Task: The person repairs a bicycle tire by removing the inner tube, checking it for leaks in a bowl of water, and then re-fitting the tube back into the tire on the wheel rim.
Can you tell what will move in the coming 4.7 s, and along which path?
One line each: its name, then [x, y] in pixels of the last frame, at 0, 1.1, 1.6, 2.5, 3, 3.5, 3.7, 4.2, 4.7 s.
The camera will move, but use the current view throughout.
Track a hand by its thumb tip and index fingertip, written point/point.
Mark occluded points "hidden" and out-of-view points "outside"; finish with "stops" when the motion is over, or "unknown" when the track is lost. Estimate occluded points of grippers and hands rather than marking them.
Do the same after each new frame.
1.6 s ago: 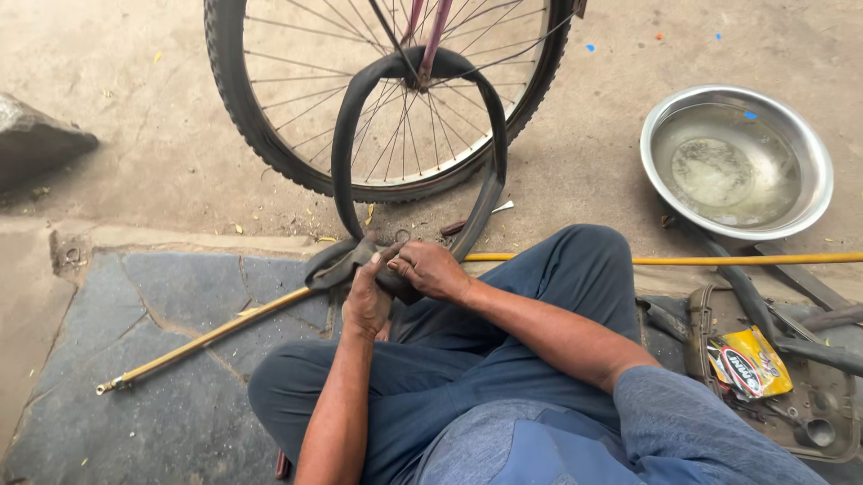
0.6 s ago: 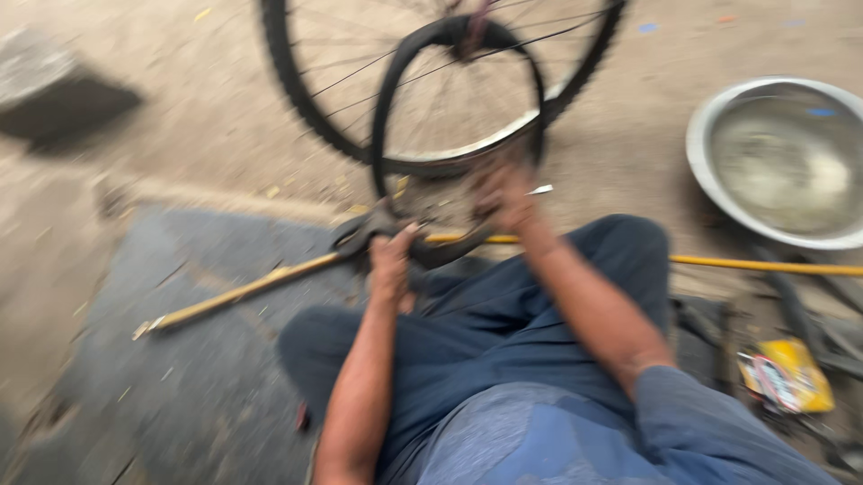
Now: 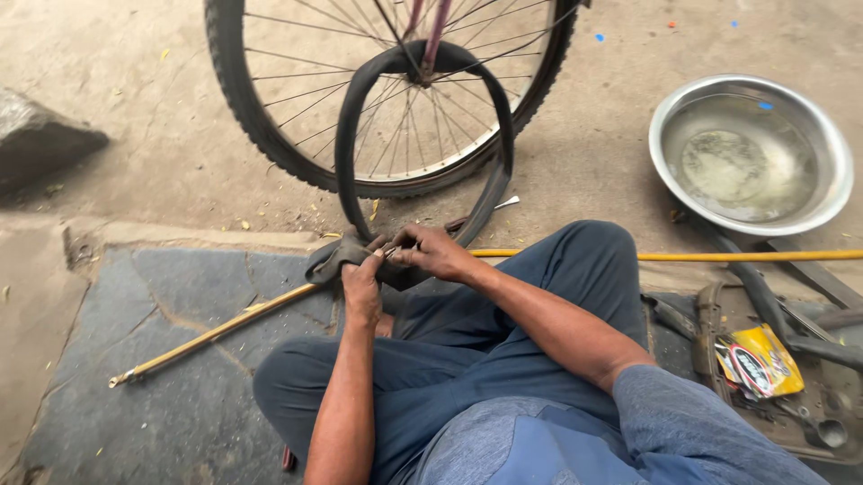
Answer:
black rubber inner tube: [348, 195] [339, 200] [340, 200] [406, 249] [403, 243] [402, 239] [405, 248] stops
left hand: [378, 251]/[360, 226] [379, 245]/[384, 252] [389, 239]/[388, 246] [404, 223]/[407, 223] [404, 219]/[403, 222] [406, 222]/[399, 238] [397, 222]/[404, 218] [374, 222]/[390, 213] [374, 211]/[393, 223]
right hand: [397, 257]/[396, 248] [388, 254]/[394, 245] [399, 225]/[402, 232] [402, 212]/[409, 221] [396, 207]/[404, 213] [415, 191]/[423, 202] [412, 194]/[415, 204] [407, 184]/[410, 198] [385, 217]/[384, 215]

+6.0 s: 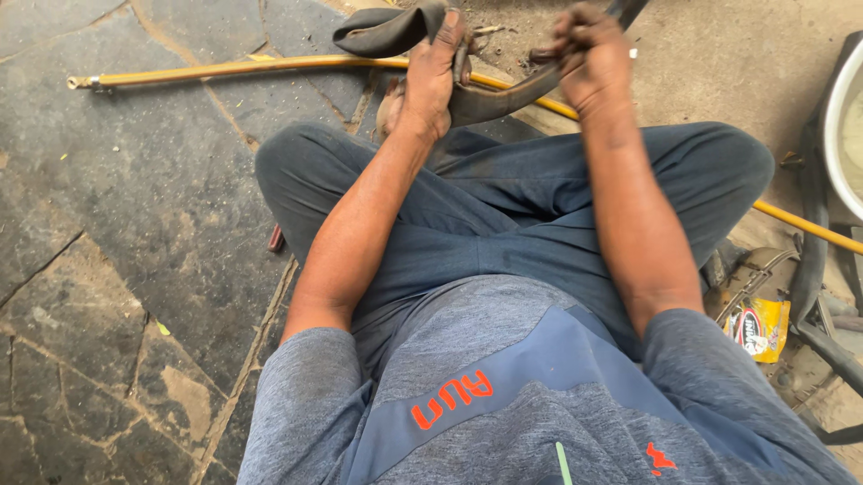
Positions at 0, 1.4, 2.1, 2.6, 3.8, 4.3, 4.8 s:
black rubber inner tube: [485, 104] [425, 39] [418, 49] [419, 47] [446, 97] [428, 79] [427, 52]
yellow air hose with metal nozzle: [553, 105] [553, 105] [553, 105] [553, 105] [553, 105] [467, 108] [669, 69]
left hand: [452, 18]/[471, 51] [458, 51]/[467, 77] [464, 55]/[468, 79] [462, 54]/[466, 78] [423, 21]/[423, 41] outside/[398, 28] outside/[353, 5]
right hand: [581, 19]/[577, 5] [498, 65]/[503, 67] [498, 60]/[494, 82] [495, 64]/[489, 87] [501, 69]/[506, 82] [482, 116]/[496, 101] [702, 93]/[725, 81]

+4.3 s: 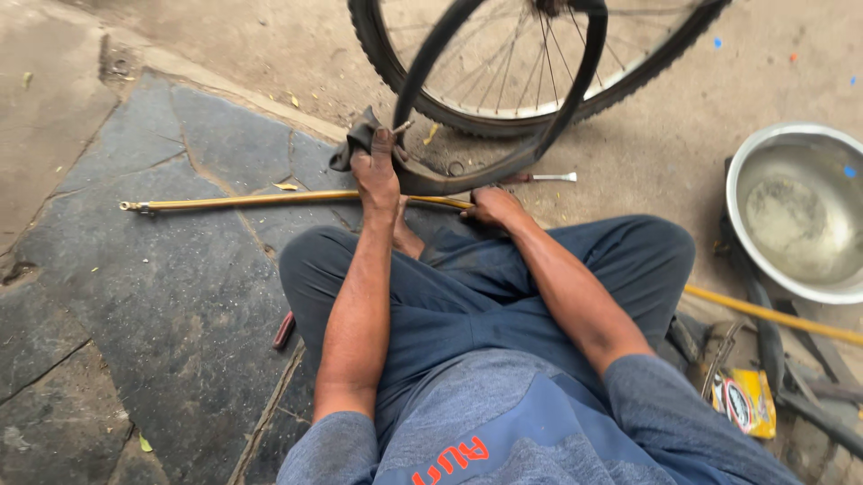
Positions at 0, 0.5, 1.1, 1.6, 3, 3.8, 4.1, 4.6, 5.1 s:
black rubber inner tube: [421, 182] [419, 163] [411, 182] [411, 161] [422, 166] [436, 172] [425, 66] [424, 86] [445, 75]
yellow air hose with metal nozzle: [452, 202] [600, 165] [546, 237] [630, 215] [560, 223] [611, 260] [609, 249] [602, 256] [676, 268]
left hand: [381, 129]/[397, 147] [346, 129]/[364, 133] [339, 142]/[344, 128] [323, 114]/[350, 112] [381, 121]/[397, 114] [400, 117]/[403, 115] [418, 141]/[421, 131] [421, 149]/[419, 144] [413, 163]/[424, 150]
right hand: [467, 212]/[478, 200] [635, 187]/[652, 178] [584, 232]/[594, 212] [522, 205]/[526, 190] [424, 124]/[428, 90] [424, 116]/[453, 116] [408, 121]/[439, 126] [421, 124]/[443, 129] [419, 135]/[428, 144]

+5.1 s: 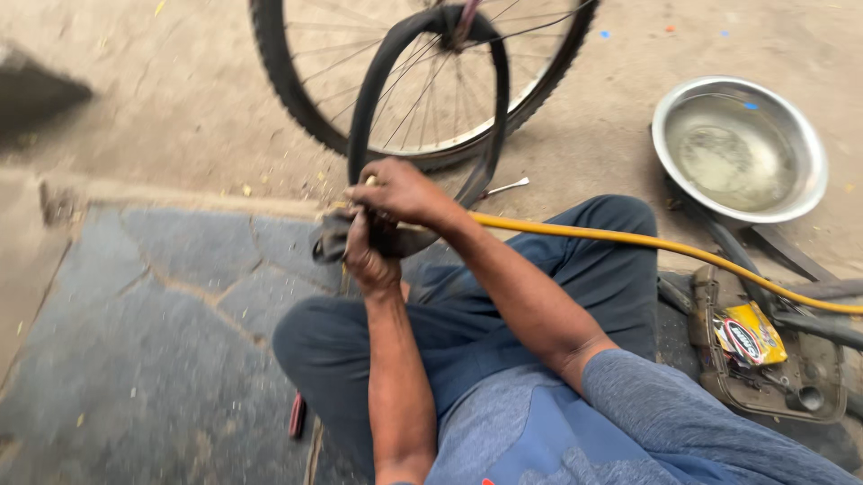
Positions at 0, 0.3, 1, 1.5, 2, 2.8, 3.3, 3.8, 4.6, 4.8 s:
black rubber inner tube: [360, 135] [363, 128] [359, 134] [266, 258] [258, 251] [263, 257] [275, 243] [272, 254] [261, 244] [262, 246]
yellow air hose with metal nozzle: [614, 236] [616, 243] [612, 237] [608, 238] [615, 242] [561, 240] stops
left hand: [357, 221]/[364, 206] [358, 222]/[361, 211] [359, 222]/[361, 227] [360, 226]/[354, 231] [330, 229]/[334, 231] [316, 230]/[326, 236] [320, 220]/[329, 221] [316, 228]/[327, 233] [305, 226]/[308, 232] [305, 226]/[305, 233]
right hand: [352, 194]/[364, 199] [347, 195]/[363, 202] [349, 208]/[363, 204] [351, 212]/[363, 209] [360, 204]/[377, 194] outside/[654, 2] [494, 73]/[497, 70] [475, 45]/[472, 33] [486, 38]/[490, 35] [469, 54]/[483, 31]

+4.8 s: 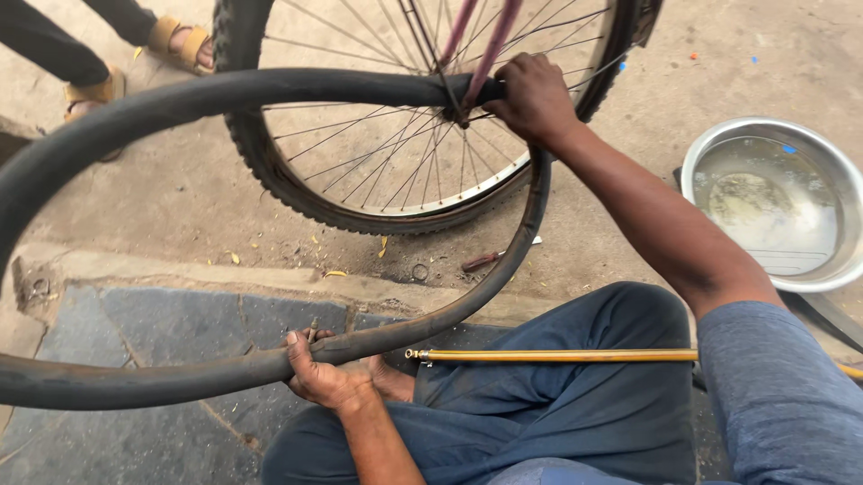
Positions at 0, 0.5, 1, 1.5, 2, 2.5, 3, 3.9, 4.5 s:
black rubber inner tube: [243, 372] [222, 365] [301, 98] outside [231, 395] [263, 254] [290, 274] [305, 277] [391, 274]
yellow air hose with metal nozzle: [593, 356] [593, 356] [593, 356] [593, 356] [593, 356] [593, 356] [658, 390] [631, 435] [566, 445]
left hand: [294, 335]/[296, 336] [323, 309]/[269, 323] [408, 102]/[412, 114] [440, 64]/[437, 66] [466, 75]/[465, 74] [404, 63]/[401, 62] [365, 274]/[350, 269] [267, 261]/[259, 257] [350, 261]/[345, 264]
right hand: [486, 109]/[504, 81] [478, 107]/[500, 37] [476, 97]/[491, 64] [474, 103]/[495, 58] unknown

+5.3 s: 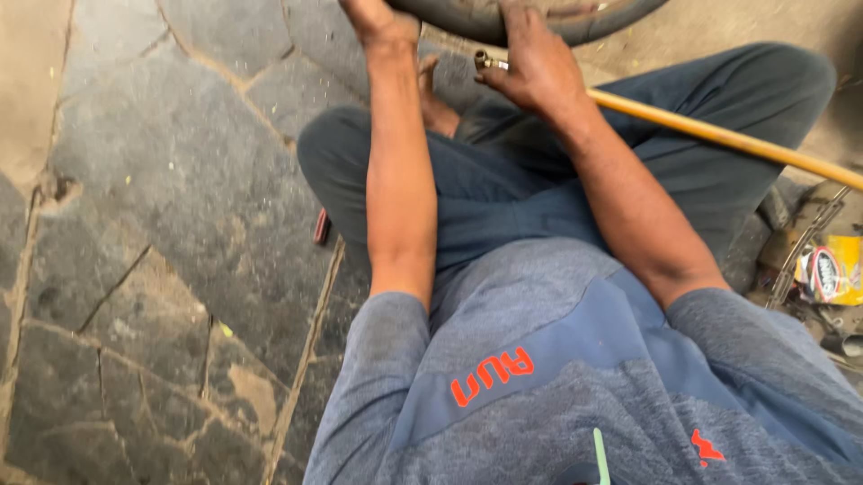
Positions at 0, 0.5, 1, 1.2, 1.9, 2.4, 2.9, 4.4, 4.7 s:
black rubber inner tube: [458, 16] outside outside outside outside outside outside [364, 21] [366, 21]
yellow air hose with metal nozzle: [701, 129] [805, 154] outside outside [730, 150] [737, 151] [753, 148] [775, 142] [763, 147]
left hand: outside outside outside outside outside outside outside [426, 22]/[441, 20] [428, 23]/[442, 20]
right hand: [481, 76]/[506, 4] [499, 60]/outside outside outside outside outside outside outside outside

